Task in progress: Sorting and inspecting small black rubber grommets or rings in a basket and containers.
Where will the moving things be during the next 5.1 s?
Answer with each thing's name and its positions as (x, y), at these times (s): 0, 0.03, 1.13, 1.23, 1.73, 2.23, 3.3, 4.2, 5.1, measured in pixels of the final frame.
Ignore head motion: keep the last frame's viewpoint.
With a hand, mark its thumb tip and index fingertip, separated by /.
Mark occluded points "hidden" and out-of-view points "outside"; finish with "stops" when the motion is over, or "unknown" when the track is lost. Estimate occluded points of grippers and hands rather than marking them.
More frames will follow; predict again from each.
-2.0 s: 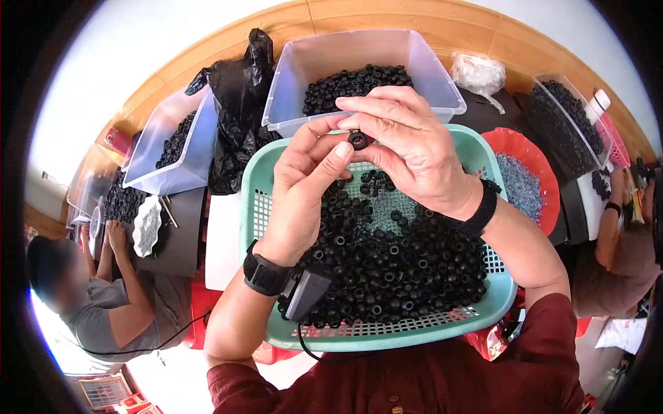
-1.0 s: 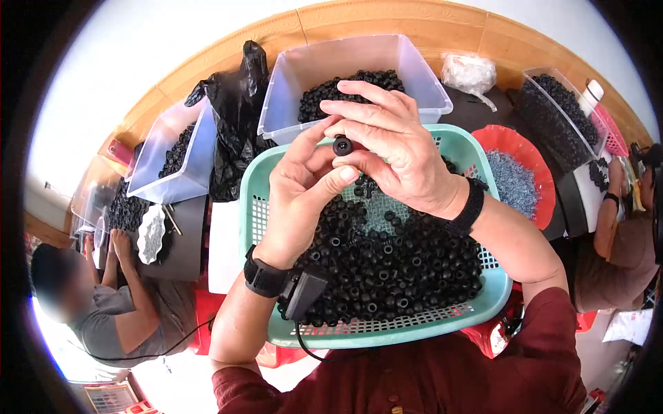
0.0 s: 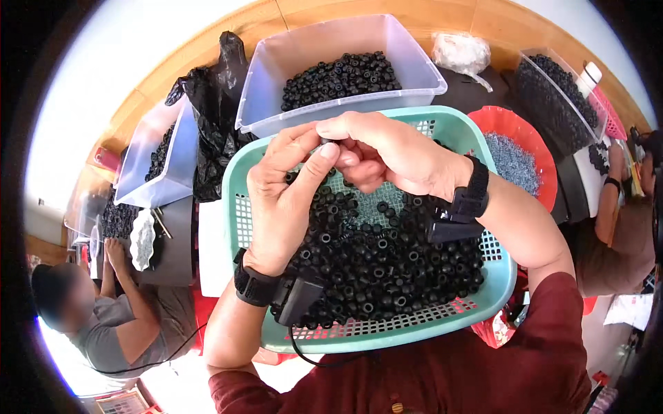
left hand: (332, 153)/(332, 132) (333, 153)/(334, 133) (310, 143)/(318, 131) (314, 144)/(320, 134) (339, 163)/(339, 154) (331, 160)/(330, 149) (347, 213)/(350, 197) (311, 156)/(314, 140) (318, 154)/(321, 140)
right hand: (325, 119)/(360, 160) (326, 123)/(366, 156) (365, 174)/(364, 171) (364, 171)/(363, 170) (343, 162)/(344, 165) (339, 159)/(330, 159) (340, 141)/(333, 139) (333, 144)/(324, 134) (335, 142)/(328, 125)

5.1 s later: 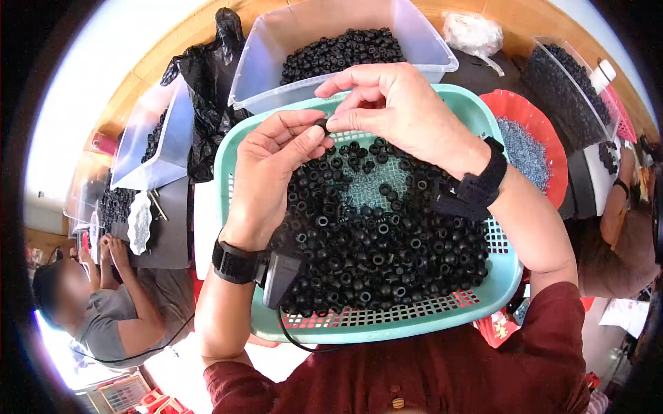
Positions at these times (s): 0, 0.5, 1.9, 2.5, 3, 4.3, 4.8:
black rubber grommet: (322, 126) (301, 111) (316, 123) (317, 135) (317, 119) (327, 128) (329, 127)
left hand: (316, 131)/(321, 116) (286, 117)/(303, 96) (297, 116)/(319, 111) (299, 123)/(321, 119) (310, 126)/(312, 94) (323, 136)/(318, 108) (318, 129)/(326, 119)
right hand: (336, 118)/(328, 100) (360, 149)/(362, 143) (327, 116)/(318, 105) (333, 130)/(313, 112) (339, 106)/(335, 101) (339, 144)/(332, 112) (338, 144)/(331, 111)

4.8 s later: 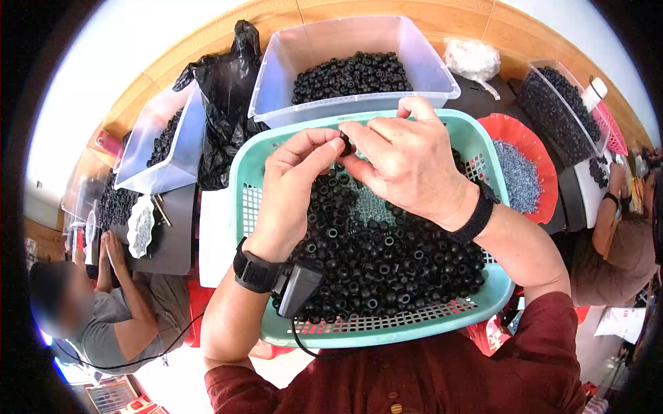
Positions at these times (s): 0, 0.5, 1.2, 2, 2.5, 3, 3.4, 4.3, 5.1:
black rubber grommet: (345, 145) (338, 152) (342, 145) (345, 143) (344, 148) (344, 146) (347, 153) (352, 160) (351, 158)
left hand: (335, 146)/(342, 137) (322, 141)/(335, 147) (339, 148)/(350, 142) (335, 142)/(352, 136) (337, 149)/(351, 142) (327, 141)/(351, 137) (329, 146)/(359, 154) stops
right hand: (352, 160)/(349, 130) (347, 167)/(351, 138) (352, 157)/(341, 126) (340, 165)/(346, 128) (347, 160)/(346, 129) (348, 163)/(345, 126) (350, 178)/(343, 135) (353, 180)/(341, 135) (355, 172)/(343, 141)

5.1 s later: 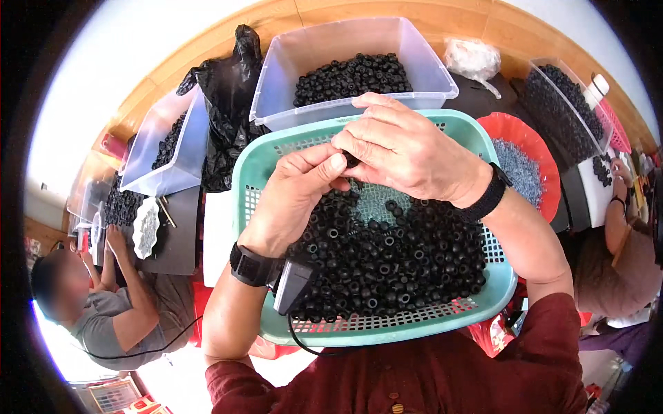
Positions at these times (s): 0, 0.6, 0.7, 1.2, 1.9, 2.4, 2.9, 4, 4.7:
left hand: (338, 155)/(358, 153) (335, 148)/(355, 146) (331, 148)/(358, 143) (348, 161)/(347, 158) (349, 161)/(361, 158) (337, 152)/(356, 149) (338, 145)/(358, 146) (408, 169)/(414, 160) (489, 222)/(489, 215)
right hand: (354, 172)/(341, 141) (352, 165)/(339, 131) (350, 165)/(339, 129) (353, 168)/(347, 144) (355, 168)/(343, 141) (351, 164)/(341, 136) (350, 163)/(338, 137) (366, 86)/(373, 64) (419, 42)/(418, 35)

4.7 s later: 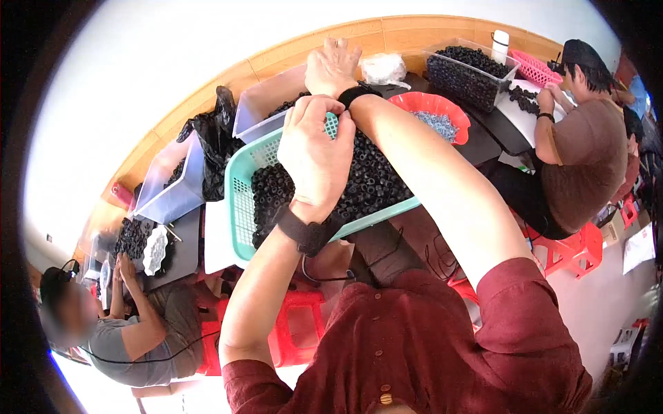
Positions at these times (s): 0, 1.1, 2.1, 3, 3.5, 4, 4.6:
left hand: (343, 115)/(336, 109) (352, 119)/(353, 118) (325, 115)/(321, 117) (288, 137)/(293, 141) (287, 139)/(293, 141) (283, 137)/(293, 136) (276, 135)/(284, 133)
right hand: (312, 67)/(314, 64) (323, 70)/(324, 68) (302, 103)/(303, 99) (320, 140)/(319, 138) (322, 154)/(323, 154) (291, 140)/(288, 141) (322, 156)/(327, 157)

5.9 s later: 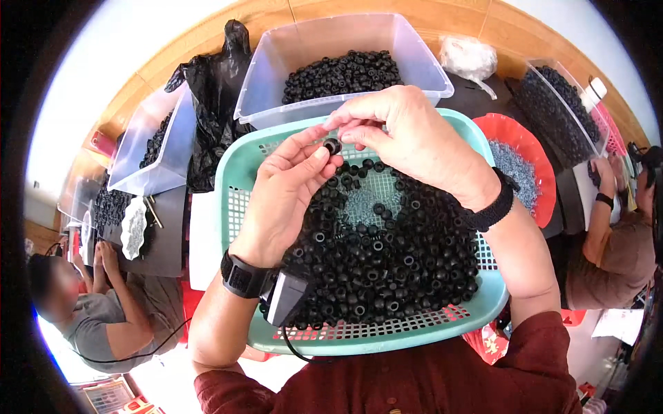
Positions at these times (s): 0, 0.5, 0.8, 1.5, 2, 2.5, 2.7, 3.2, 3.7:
black rubber grommet: (331, 147) (317, 137) (315, 131) (320, 139) (324, 143) (319, 133) (326, 137) stops
small black insert cap: hidden hidden hidden (340, 127) (319, 128) (324, 127) (321, 115) (323, 123) (321, 128)
left hand: (322, 150)/(328, 130) (308, 145)/(317, 122) (303, 137)/(317, 115) (304, 136)/(323, 126) (307, 134)/(327, 132) (301, 135)/(315, 127) (307, 137)/(320, 126) (312, 143)/(313, 115) (315, 145)/(312, 118)
right hand: (352, 133)/(339, 127) (352, 121)/(337, 111) (362, 171)/(366, 169) (350, 139)/(350, 132) (327, 125)/(317, 121) (326, 135)/(320, 123) (331, 120)/(324, 114) (330, 124)/(325, 118) (334, 138)/(330, 126)

